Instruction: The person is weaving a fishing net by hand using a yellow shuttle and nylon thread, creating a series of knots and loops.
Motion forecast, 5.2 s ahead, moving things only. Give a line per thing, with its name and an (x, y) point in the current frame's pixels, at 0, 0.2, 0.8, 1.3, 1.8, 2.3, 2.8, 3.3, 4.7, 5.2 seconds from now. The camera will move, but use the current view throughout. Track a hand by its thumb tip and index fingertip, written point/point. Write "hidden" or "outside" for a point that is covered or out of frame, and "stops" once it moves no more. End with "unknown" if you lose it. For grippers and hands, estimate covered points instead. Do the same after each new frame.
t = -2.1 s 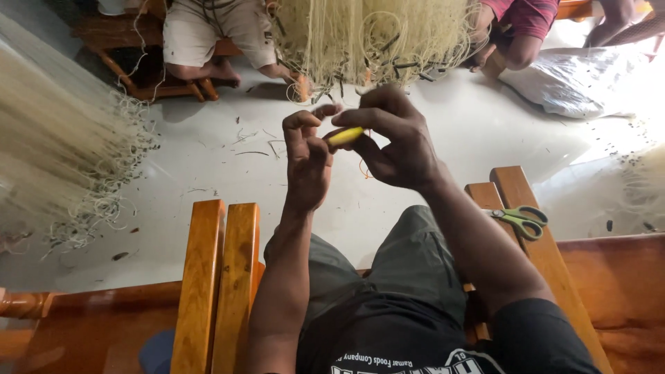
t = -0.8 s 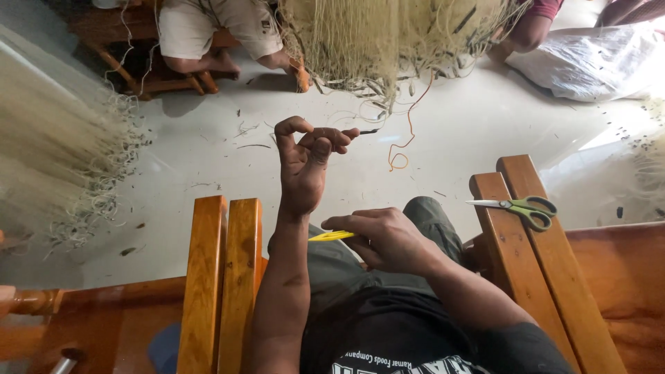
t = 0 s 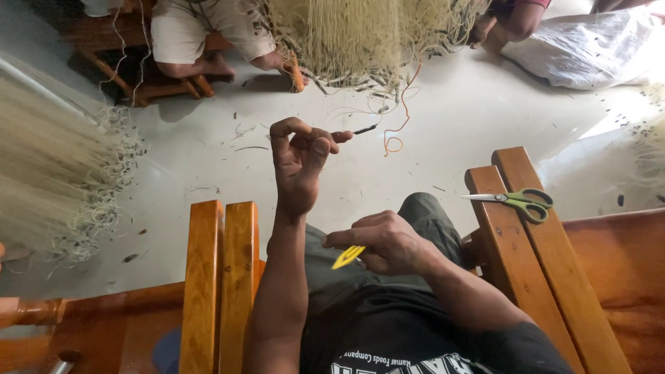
yellow netting shuttle: (352, 253) (359, 248) (393, 112) (347, 111) (490, 120) (421, 241) (440, 240) (431, 221) (332, 105) (309, 265)
pale nylon fishing net with sinkers: (369, 39) (363, 36) (359, 28) (370, 19) (372, 23) (371, 27) (374, 24) (367, 33) (361, 19) (363, 25)
left hand: (322, 142)/(309, 128) (324, 139)/(311, 114) (316, 110)/(327, 118) (343, 106)/(353, 110) (346, 87)/(357, 101) (372, 107)/(384, 118) (402, 98)/(432, 85) (314, 126)/(321, 123) (340, 151)/(299, 134) (331, 130)/(291, 120)
right hand: (355, 246)/(331, 243) (352, 243)/(330, 240) (383, 112)/(385, 105) (351, 116)/(345, 92) (484, 141)/(474, 137) (397, 239)/(384, 232) (410, 236)/(400, 230) (408, 226)/(397, 220) (330, 116)/(331, 90) (302, 354)/(276, 349)

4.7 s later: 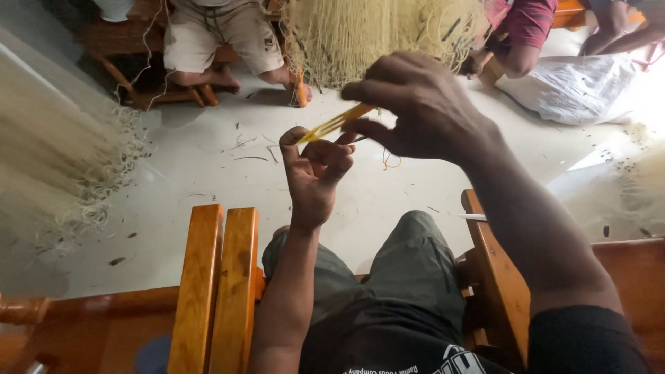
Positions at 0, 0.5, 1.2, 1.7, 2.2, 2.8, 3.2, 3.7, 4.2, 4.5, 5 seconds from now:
yellow netting shuttle: (348, 115) (317, 264) (367, 153) (341, 137) (341, 171) (322, 230) (351, 248) (366, 231) (378, 128) (358, 129) (437, 139)
pale nylon fishing net with sinkers: (379, 42) (378, 47) (372, 46) (370, 48) (371, 52) (379, 57) (379, 60) (378, 64) (379, 56) (378, 53) (372, 48)
left hand: (351, 159)/(314, 140) (342, 140)/(305, 129) (293, 153)/(291, 134) (303, 149)/(312, 142) (315, 136)/(305, 132) (315, 138)/(308, 135) (321, 144)/(315, 139) (333, 146)/(317, 129) (303, 129)/(316, 142) (317, 130)/(327, 140) (343, 112)/(358, 124)
right hand: (345, 125)/(348, 102) (308, 348)/(282, 344) (377, 158)/(362, 143) (335, 147)/(328, 125) (344, 181)/(334, 170) (328, 228)/(309, 219) (338, 240)/(321, 233) (347, 224)/(328, 213) (371, 129)/(375, 120) (358, 132)/(361, 112) (427, 158)/(426, 127)

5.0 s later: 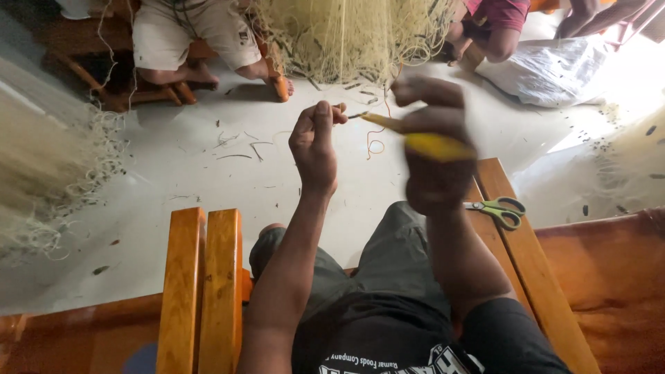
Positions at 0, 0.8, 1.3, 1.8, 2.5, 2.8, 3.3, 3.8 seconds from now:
yellow netting shuttle: (416, 135) (382, 222) (382, 229) (390, 242) (407, 198) (405, 152) (316, 90) (354, 163)
pale nylon fishing net with sinkers: (348, 39) (357, 45) (358, 51) (357, 45) (353, 34) (351, 34) (347, 32) (339, 36)
left hand: (322, 108)/(338, 119) (341, 115)/(338, 120) (306, 152)/(320, 159) (319, 131)/(383, 148) (292, 133)/(294, 120) (261, 128)/(269, 117) (252, 133)/(255, 117) (207, 126)/(211, 115)
right hand: (406, 155)/(405, 122) (361, 221)/(348, 217) (368, 229)/(355, 224) (371, 240)/(356, 234) (391, 203)/(379, 198) (373, 164)/(384, 141) (282, 99)/(288, 91) (321, 169)/(324, 162)

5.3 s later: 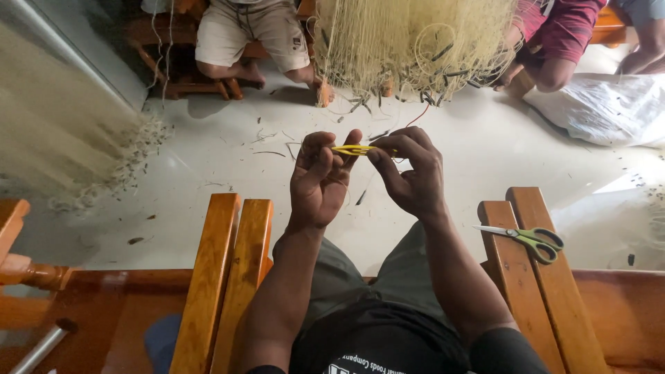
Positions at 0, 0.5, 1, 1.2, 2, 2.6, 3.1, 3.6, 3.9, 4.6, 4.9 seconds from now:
yellow netting shuttle: (366, 151) (341, 176) (345, 327) (351, 305) (390, 143) (383, 217) (470, 331) (562, 318) (573, 319) (419, 177) (374, 136)
pale nylon fishing net with sinkers: (410, 47) (413, 48) (411, 54) (407, 54) (402, 56) (414, 60) (412, 63) (409, 67) (408, 67) (404, 63) (403, 63)
left hand: (328, 155)/(329, 136) (355, 146)/(356, 145) (311, 146)/(319, 156) (312, 150)/(321, 151) (342, 164)/(320, 169) (345, 166)/(325, 167) (331, 160)/(314, 162) (327, 162)/(308, 166) (324, 163)/(305, 168) (299, 139)/(303, 154) (310, 141)/(311, 162)
right hand: (367, 150)/(371, 143) (339, 179)/(340, 184) (353, 324)/(340, 314) (358, 308)/(347, 299) (385, 152)/(367, 161) (387, 232)/(379, 234) (479, 346)/(473, 331) (581, 332)/(594, 328) (588, 332)/(571, 332) (403, 168)/(396, 168) (366, 137)/(363, 131)

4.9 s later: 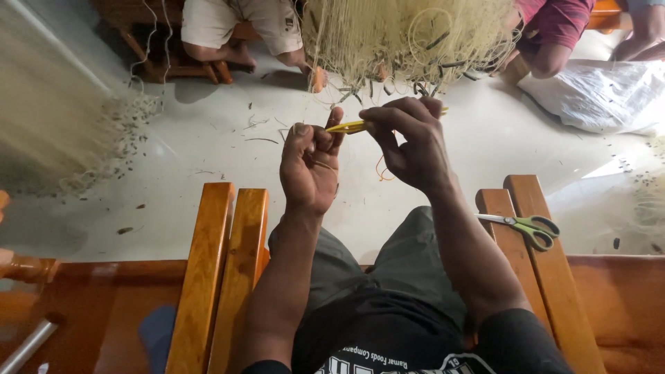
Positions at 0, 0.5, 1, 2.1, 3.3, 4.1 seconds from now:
yellow netting shuttle: (374, 123) (390, 150) (422, 158) (455, 190) (421, 155) (440, 144)
pale nylon fishing net with sinkers: (405, 44) (409, 40) (415, 46) (414, 50) stops
left hand: (307, 127)/(307, 150) (341, 123)/(344, 135) (327, 121)/(328, 131) (327, 143)/(338, 142) (334, 150)/(336, 150) (308, 139)/(312, 131)
right hand: (366, 123)/(363, 117) (384, 150)/(377, 124) (412, 174)/(416, 155) (433, 191)/(423, 184) (387, 163)/(391, 163) (415, 148)/(420, 139)

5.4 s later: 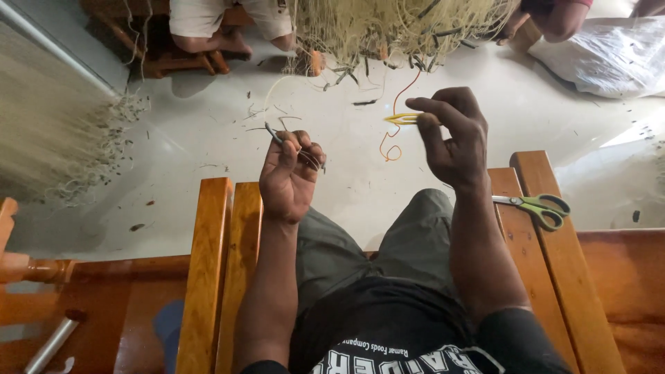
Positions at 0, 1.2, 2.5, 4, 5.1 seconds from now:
yellow netting shuttle: (416, 118) (570, 121) (467, 195) (507, 96) (394, 55)
pale nylon fishing net with sinkers: (400, 33) (395, 31) (393, 30) (403, 31) (373, 34)
left hand: (289, 144)/(294, 146) (291, 150)/(292, 155) (320, 149)/(292, 154) (337, 150)/(328, 141) (337, 161)/(333, 157)
right hand: (423, 113)/(409, 103) (613, 119)/(636, 82) (455, 191)/(448, 185) (476, 129)/(490, 83) (360, 52)/(344, 49)

